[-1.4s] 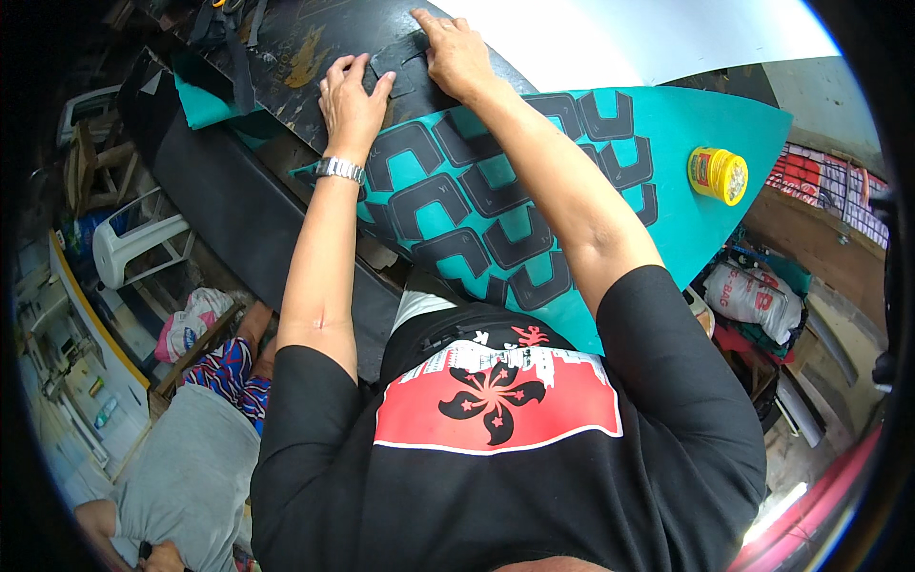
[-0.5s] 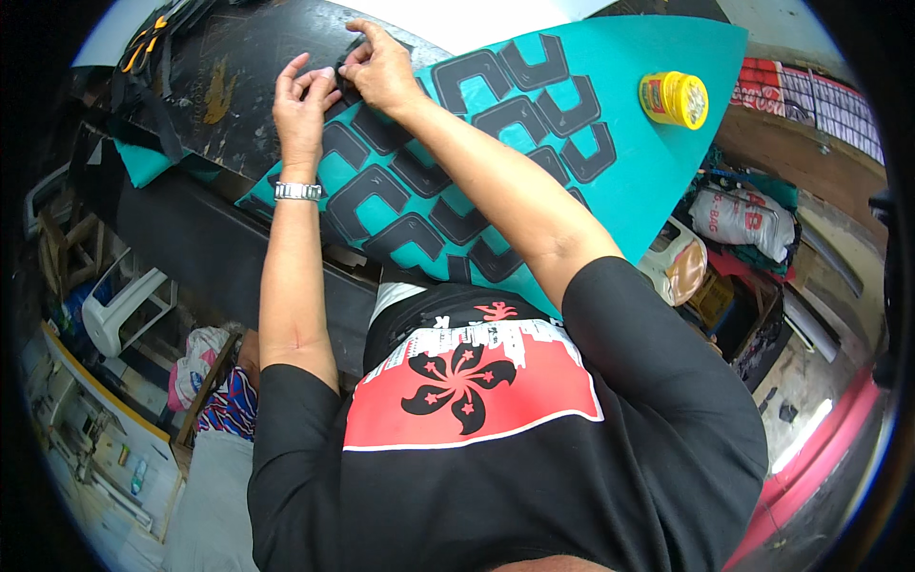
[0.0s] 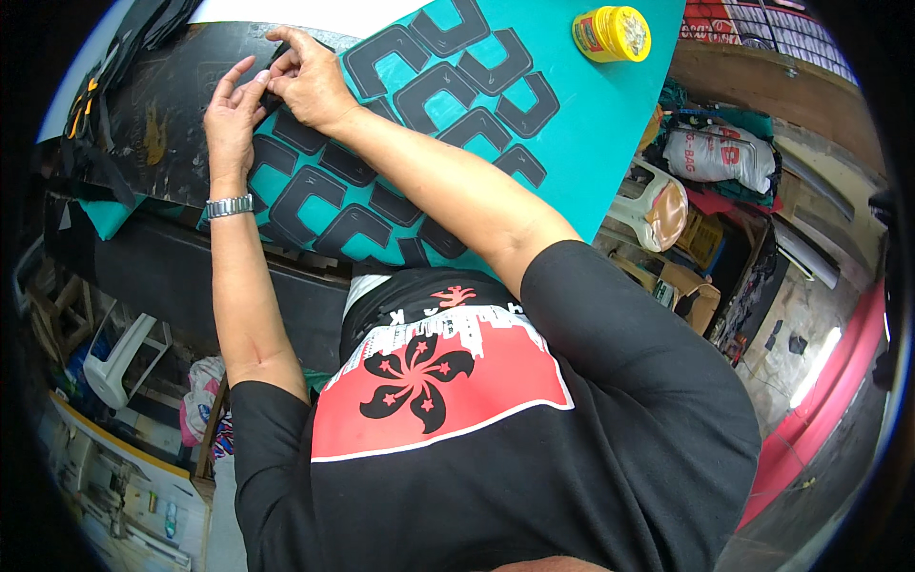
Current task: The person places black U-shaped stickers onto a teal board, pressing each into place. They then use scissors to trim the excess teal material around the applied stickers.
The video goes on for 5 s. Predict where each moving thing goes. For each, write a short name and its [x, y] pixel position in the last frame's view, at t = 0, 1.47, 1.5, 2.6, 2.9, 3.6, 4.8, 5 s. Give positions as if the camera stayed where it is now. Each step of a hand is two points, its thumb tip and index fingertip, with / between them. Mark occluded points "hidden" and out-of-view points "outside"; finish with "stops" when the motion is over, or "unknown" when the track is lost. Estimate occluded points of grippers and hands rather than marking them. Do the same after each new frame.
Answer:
black U-shaped sticker: [274, 79] [592, 243] [591, 240] [645, 248] [641, 243] [611, 204] [589, 161] [590, 161]
large teal sheet: [457, 122] [494, 201] [496, 196] [518, 206] [512, 207] [543, 172] [549, 142] [549, 142]
left hand: [264, 74]/[256, 58] [469, 184]/[470, 140] [469, 183]/[470, 138] [557, 303]/[565, 280] [546, 292]/[546, 268] [578, 241]/[574, 216] [549, 163]/[517, 143] [548, 164]/[517, 145]
right hand: [269, 81]/[270, 38] [604, 258]/[620, 218] [603, 259]/[619, 219] [643, 260]/[660, 230] [644, 244]/[656, 212] [608, 189]/[627, 137] [583, 133]/[589, 85] [581, 135]/[587, 87]

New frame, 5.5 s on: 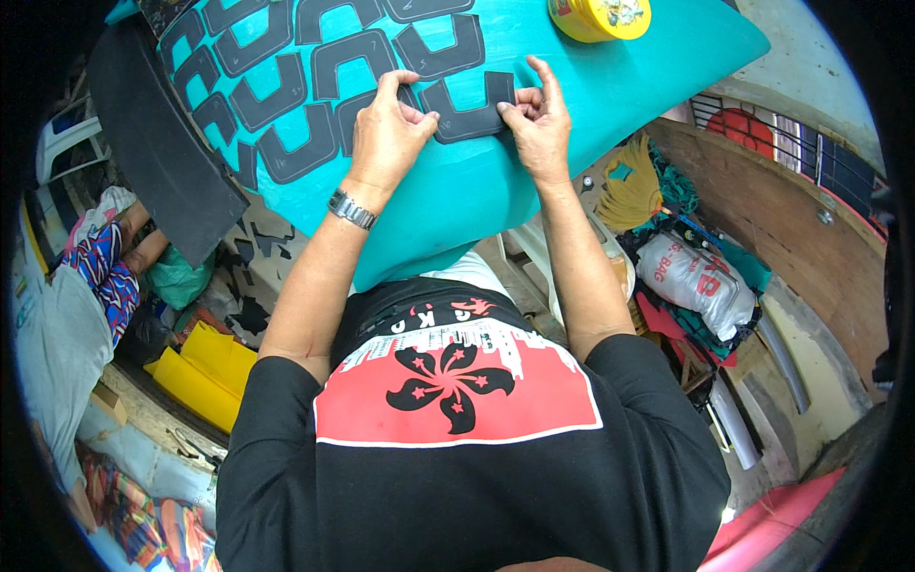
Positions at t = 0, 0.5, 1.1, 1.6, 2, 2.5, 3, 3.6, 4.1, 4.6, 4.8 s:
black U-shaped sticker: [470, 120] [474, 120] [478, 116] [446, 110] stops
left hand: [436, 117]/[415, 81] [442, 122]/[460, 78] unknown
right hand: [499, 106]/[529, 59] [496, 102]/[527, 54] [490, 86]/[492, 37] [461, 58]/[498, 9] [428, 70]/[440, 17] [404, 75]/[412, 17] [394, 80]/[406, 24] [394, 88]/[406, 30] [404, 91]/[414, 32] [407, 93]/[424, 32] [410, 86]/[435, 24]

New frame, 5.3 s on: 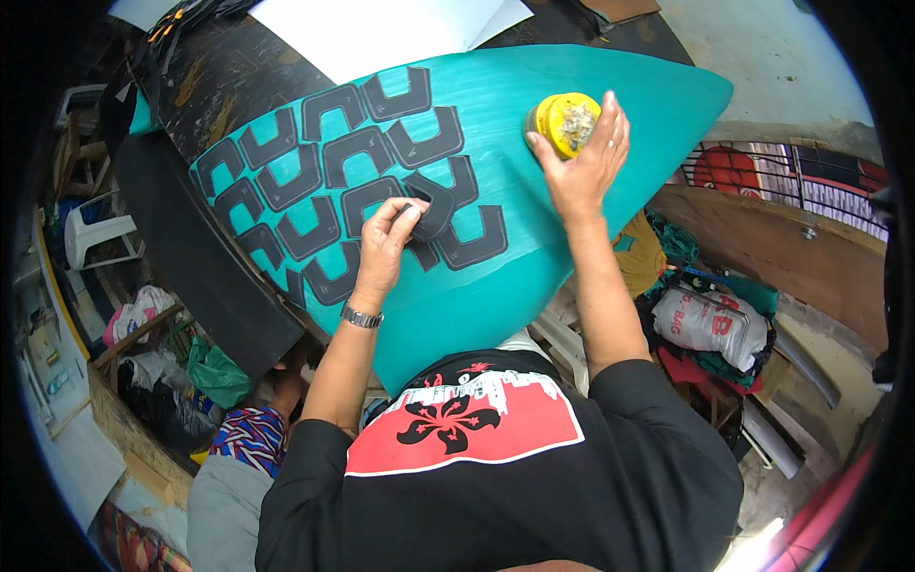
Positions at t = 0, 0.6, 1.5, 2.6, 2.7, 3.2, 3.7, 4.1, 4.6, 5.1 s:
black U-shaped sticker: [430, 204] [431, 162] [464, 98] [484, 114] [491, 117] [495, 115] [474, 86] [465, 68] stops
yellow jar: [566, 124] [602, 106] stops
left hand: [414, 206]/[422, 205] [450, 172]/[436, 142] [440, 93]/[425, 81] [473, 102]/[465, 93] [475, 105]/[466, 97] [465, 113]/[461, 103] [447, 104]/[446, 91] [436, 85]/[429, 71] [439, 85]/[432, 77] [442, 89]/[436, 82]
right hand: [531, 138]/[601, 98] [558, 111]/[635, 71] [480, 95]/[511, 55] [483, 117]/[501, 65] [490, 116]/[512, 66] [495, 117]/[523, 74] [493, 85]/[520, 50] [485, 66]/[508, 33] stops

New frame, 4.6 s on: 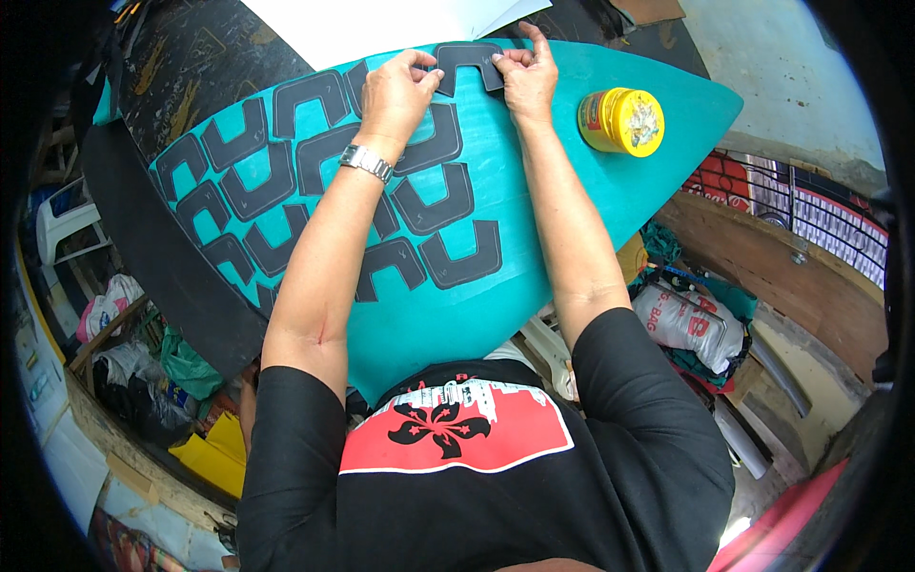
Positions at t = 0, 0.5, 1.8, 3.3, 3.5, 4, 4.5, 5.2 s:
yellow and black scissors: hidden hidden hidden hidden hidden outside hidden [187, 54]
wide black material piece: hidden hidden hidden hidden hidden [128, 14] hidden [213, 85]
long thin black strip: hidden hidden hidden [142, 30] [142, 30] [151, 30] [139, 17] [224, 33]
left hand: [438, 74]/[430, 64] [441, 79]/[434, 69] [366, 233]/[322, 199] [124, 71]/[127, 64] [135, 9]/[140, 5] outside unknown
right hand: [489, 57]/[520, 24] [488, 57]/[518, 24] [454, 131]/[480, 75] [424, 330]/[443, 296] [407, 339]/[422, 308] [386, 318]/[393, 291] [352, 259]/[354, 230] [258, 91]/[288, 66]

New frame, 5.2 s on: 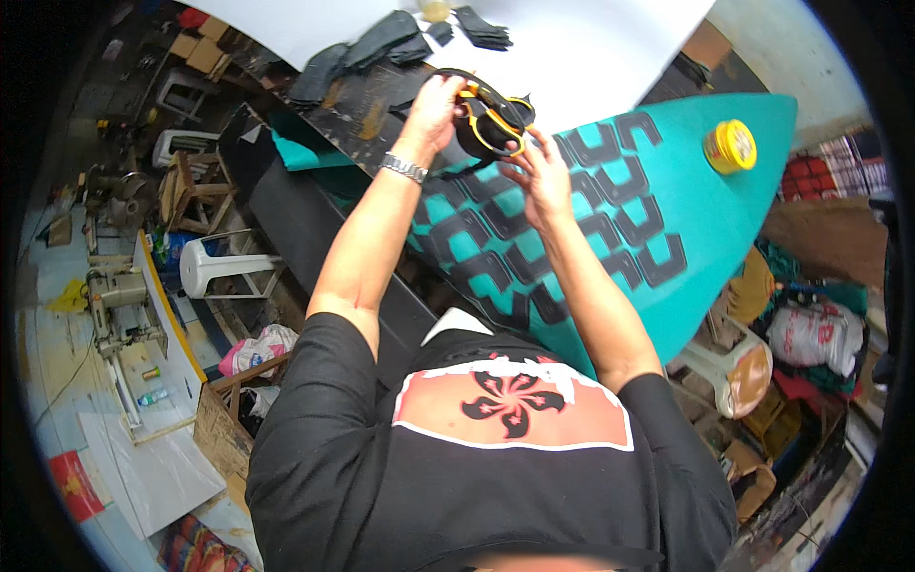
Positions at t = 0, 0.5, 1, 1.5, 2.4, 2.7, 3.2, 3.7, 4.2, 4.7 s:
large teal sheet: [629, 222] [629, 222] [629, 222] [629, 222] [629, 222] [629, 222] [629, 222] [629, 222] [629, 222] [575, 252]
yellow and black scissors: [473, 100] [491, 122] [496, 113] [523, 123] [464, 97] [451, 118] [411, 173] [472, 367] [483, 348] [494, 343]
wide black material piece: [500, 126] [550, 141] [577, 137] [308, 72] [321, 73] stops
long thin black strip: [486, 94] [509, 121] [479, 85] [515, 91] [517, 103] stops
left hand: [461, 74]/[473, 70] [472, 92]/[486, 86] [488, 93]/[493, 91] [513, 114]/[519, 113] [461, 87]/[473, 76] [454, 83]/[479, 74] [465, 83]/[481, 67] [432, 307]/[445, 299] [417, 291]/[426, 288] [507, 318]/[542, 311]
right hand: [522, 139]/[527, 127] [557, 155]/[558, 150] [578, 125]/[638, 110] [320, 62]/[335, 31] [462, 117]/[475, 93] [489, 134]/[481, 127] [397, 182]/[406, 166] [447, 363]/[478, 349] [470, 351]/[484, 337] [482, 343]/[493, 337]

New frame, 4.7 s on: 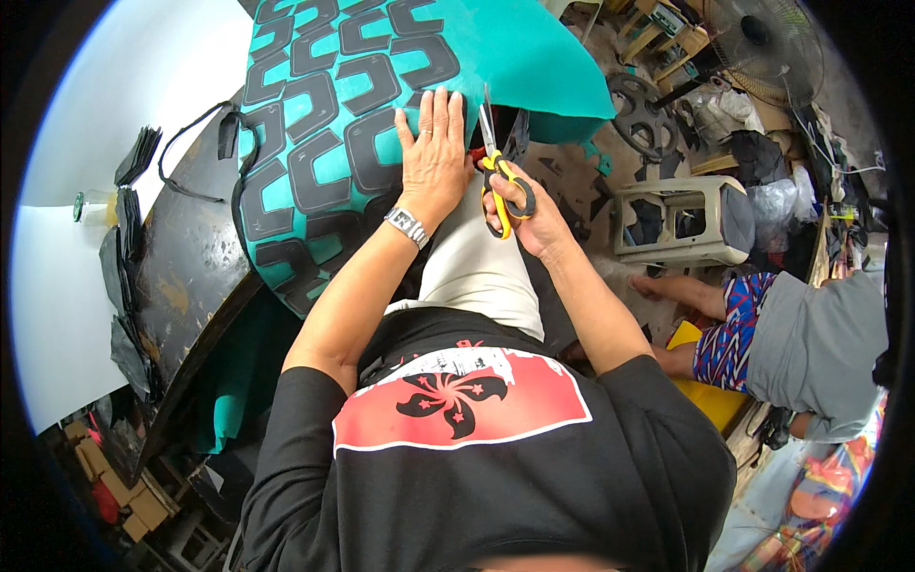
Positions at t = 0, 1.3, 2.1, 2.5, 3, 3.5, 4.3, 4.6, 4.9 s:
large teal sheet: [400, 86] [391, 41] [390, 10] [389, 10] [382, 4] outside outside [380, 4] [383, 12]
yellow and black scissors: [495, 163] [480, 64] [483, 33] [518, 14] [459, 6] outside outside outside outside
left hand: [466, 160]/[456, 96] [424, 104]/[443, 89] [327, 62]/[345, 45] [309, 51]/[328, 32] [296, 70]/[318, 42] [280, 73]/[307, 50] [282, 85]/[306, 55] [244, 91]/[262, 72] [218, 109]/[233, 95]
right hand: [492, 177]/[487, 171] [475, 60]/[477, 86] [476, 25]/[470, 58] outside/[504, 43] outside/[455, 32] outside/[452, 9] outside/[453, 1] outside/[461, 2] outside

